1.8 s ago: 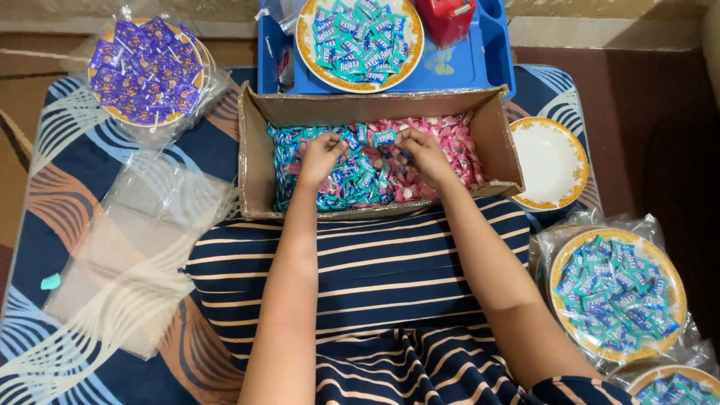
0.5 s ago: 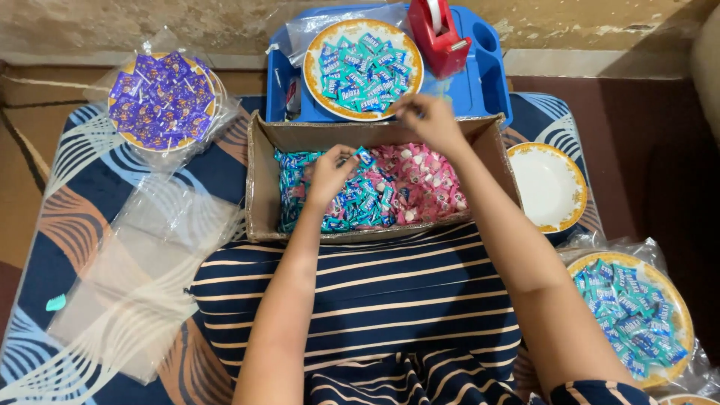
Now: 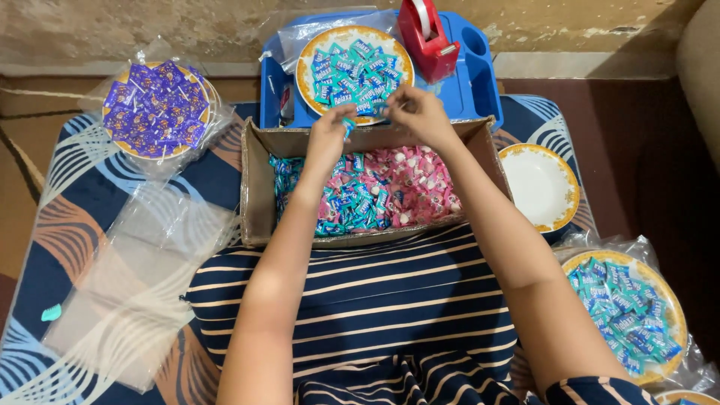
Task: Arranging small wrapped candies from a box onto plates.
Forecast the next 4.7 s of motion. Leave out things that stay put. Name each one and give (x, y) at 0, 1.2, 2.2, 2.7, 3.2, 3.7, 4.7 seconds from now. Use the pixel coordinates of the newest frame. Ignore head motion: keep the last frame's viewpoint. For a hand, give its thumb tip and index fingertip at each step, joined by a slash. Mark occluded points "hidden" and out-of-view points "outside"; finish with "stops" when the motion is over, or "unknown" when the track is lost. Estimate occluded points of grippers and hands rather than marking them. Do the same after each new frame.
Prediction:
teal wrapped candy: (348, 128) (331, 92) hidden hidden hidden hidden hidden
teal wrapped candy: hidden hidden hidden (374, 201) (388, 181) (395, 173) (394, 94)
teal wrapped candy: hidden hidden hidden (352, 193) (347, 180) (357, 187) (326, 174)
left hand: (341, 129)/(355, 106) (345, 109)/(341, 94) (352, 229)/(356, 204) (354, 208)/(356, 183) (345, 189)/(346, 176) (348, 175)/(347, 174) (334, 168)/(333, 169)
right hand: (384, 114)/(382, 104) (371, 96)/(370, 79) (367, 225)/(359, 201) (383, 209)/(377, 203) (385, 193)/(385, 186) (387, 183)/(390, 179) (390, 101)/(396, 111)

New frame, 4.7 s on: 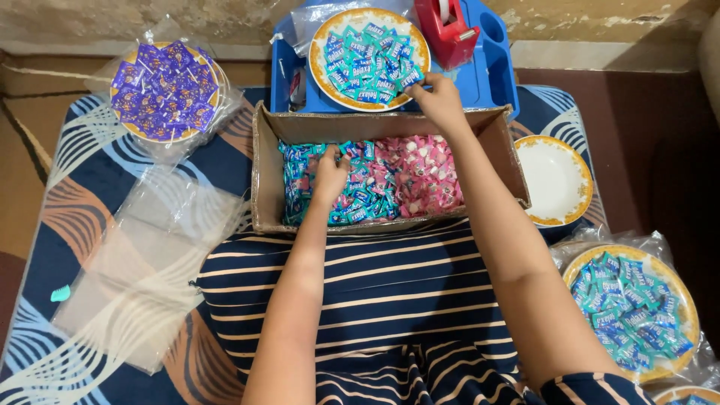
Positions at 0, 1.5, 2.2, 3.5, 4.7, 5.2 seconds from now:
teal wrapped candy: (339, 160) (352, 88) hidden hidden hidden hidden
left hand: (347, 155)/(346, 155) (354, 113)/(366, 100) (353, 211)/(356, 204) (353, 148)/(351, 131) (357, 212)/(361, 211) (345, 182)/(349, 158)
right hand: (408, 86)/(413, 97) (417, 120)/(415, 114) (381, 217)/(375, 208) (418, 116)/(413, 110) (379, 224)/(374, 209) (390, 185)/(389, 180)

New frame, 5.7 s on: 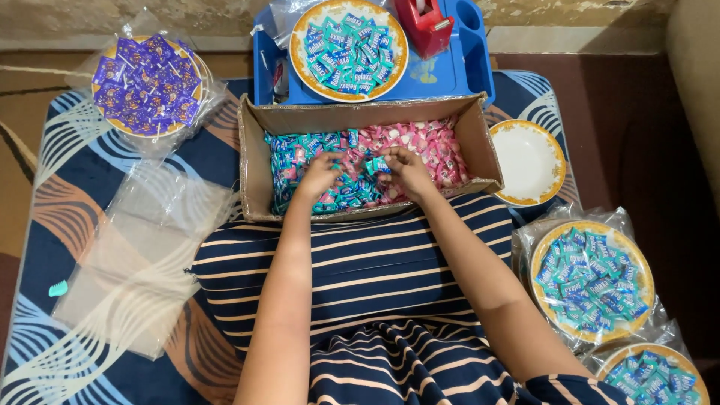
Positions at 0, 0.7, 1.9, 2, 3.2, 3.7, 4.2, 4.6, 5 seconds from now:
teal wrapped candy: (377, 166) (375, 167) (386, 72) (381, 70) hidden hidden hidden hidden hidden
teal wrapped candy: hidden hidden hidden hidden (371, 182) (374, 166) (390, 129) (387, 74) (377, 71)
left hand: (340, 174)/(342, 156) (332, 161)/(328, 145) (333, 161)/(334, 157) (336, 177)/(336, 169) (337, 177)/(344, 171) (336, 158)/(338, 155) (336, 155)/(338, 153) stops
right hand: (383, 156)/(380, 151) (378, 167)/(378, 154) (393, 62)/(388, 55) (388, 62)/(383, 53) (369, 195)/(363, 187) (384, 161)/(382, 158) (399, 121)/(399, 127) (390, 73)/(394, 66) (391, 77)/(385, 65)

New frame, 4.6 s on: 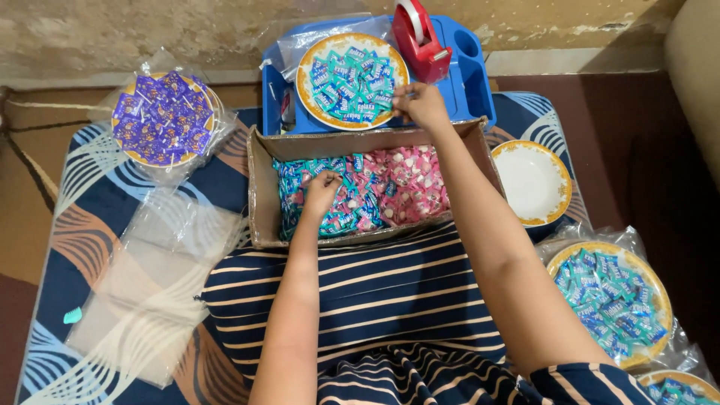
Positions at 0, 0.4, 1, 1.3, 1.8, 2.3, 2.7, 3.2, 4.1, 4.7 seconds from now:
teal wrapped candy: hidden (338, 178) (357, 163) (355, 116) hidden hidden hidden hidden hidden hidden
teal wrapped candy: hidden hidden (369, 148) (389, 96) hidden hidden hidden hidden hidden hidden
teal wrapped candy: hidden hidden hidden hidden hidden hidden hidden (373, 197) (388, 108) hidden
teal wrapped candy: hidden hidden hidden hidden hidden hidden (349, 204) (340, 190) (333, 183) (337, 115)
left hand: (338, 179)/(340, 177) (341, 176)/(342, 173) (354, 160)/(358, 150) (350, 113)/(349, 108) (363, 138)/(367, 130) (358, 229)/(358, 212) (350, 214)/(355, 207) (338, 195)/(342, 180) (340, 185)/(338, 175) (342, 120)/(342, 111)
right hand: (391, 101)/(394, 95) (392, 106)/(386, 95) (378, 151)/(375, 141) (380, 107)/(378, 86) (399, 155)/(395, 148) (377, 225)/(364, 196) (376, 217)/(372, 216) (379, 188)/(379, 193) (394, 111)/(396, 105) (403, 152)/(399, 148)

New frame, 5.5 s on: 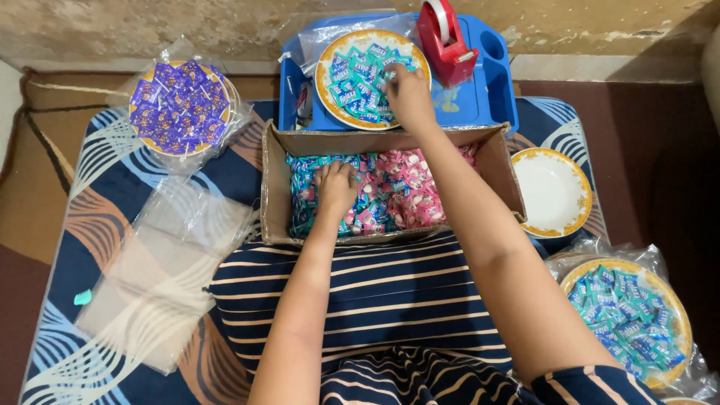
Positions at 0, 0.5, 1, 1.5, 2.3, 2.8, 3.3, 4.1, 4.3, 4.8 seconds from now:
teal wrapped candy: hidden hidden (391, 189) (410, 137) hidden hidden hidden hidden hidden hidden
teal wrapped candy: hidden hidden hidden (358, 185) (357, 101) hidden hidden hidden hidden hidden
teal wrapped candy: hidden hidden hidden hidden hidden hidden hidden (381, 189) (382, 185) (396, 120)
left hand: (349, 178)/(354, 174) (355, 216)/(365, 200) (363, 207)/(368, 209) (363, 190)/(364, 186) (366, 122)/(366, 99) (353, 206)/(358, 189) (350, 224)/(358, 213) (353, 183)/(353, 178) (354, 183)/(355, 177) (351, 182)/(357, 172)
right hand: (388, 84)/(385, 71) (387, 174)/(387, 170) (398, 199)/(399, 189) (422, 133)/(416, 128) (424, 144)/(418, 135) (382, 218)/(378, 211) (380, 228)/(371, 218) (390, 188)/(385, 184) (392, 185)/(386, 179) (404, 127)/(403, 116)

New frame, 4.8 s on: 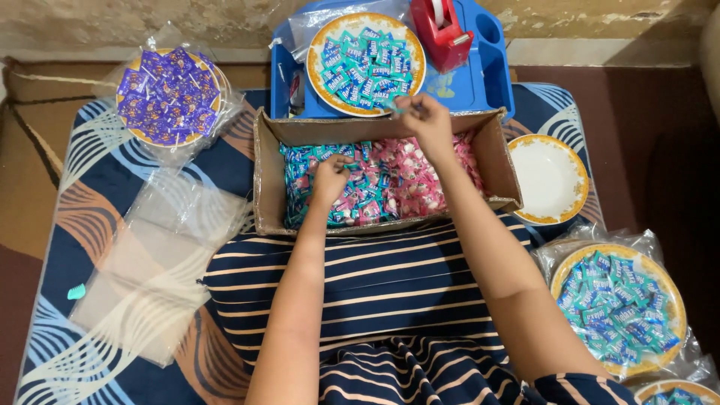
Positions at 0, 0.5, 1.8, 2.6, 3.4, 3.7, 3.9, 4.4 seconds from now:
teal wrapped candy: (350, 166) (354, 125) hidden hidden hidden hidden hidden hidden
teal wrapped candy: hidden hidden hidden (385, 173) (389, 167) (398, 146) (404, 89) hidden
teal wrapped candy: hidden hidden hidden hidden (363, 169) (362, 163) (363, 161) (354, 89)
left hand: (348, 172)/(354, 162) (345, 127)/(352, 121) (357, 195)/(361, 184) (346, 206)/(354, 193) (356, 175)/(357, 168) (356, 168)/(357, 160) (360, 169)/(360, 160) (361, 109)/(359, 97)
right hand: (401, 114)/(400, 102) (412, 138)/(410, 127) (384, 199)/(379, 194) (394, 176)/(388, 171) (400, 171)/(397, 152) (410, 147)/(407, 147) (415, 94)/(413, 86) (415, 96)/(411, 87)

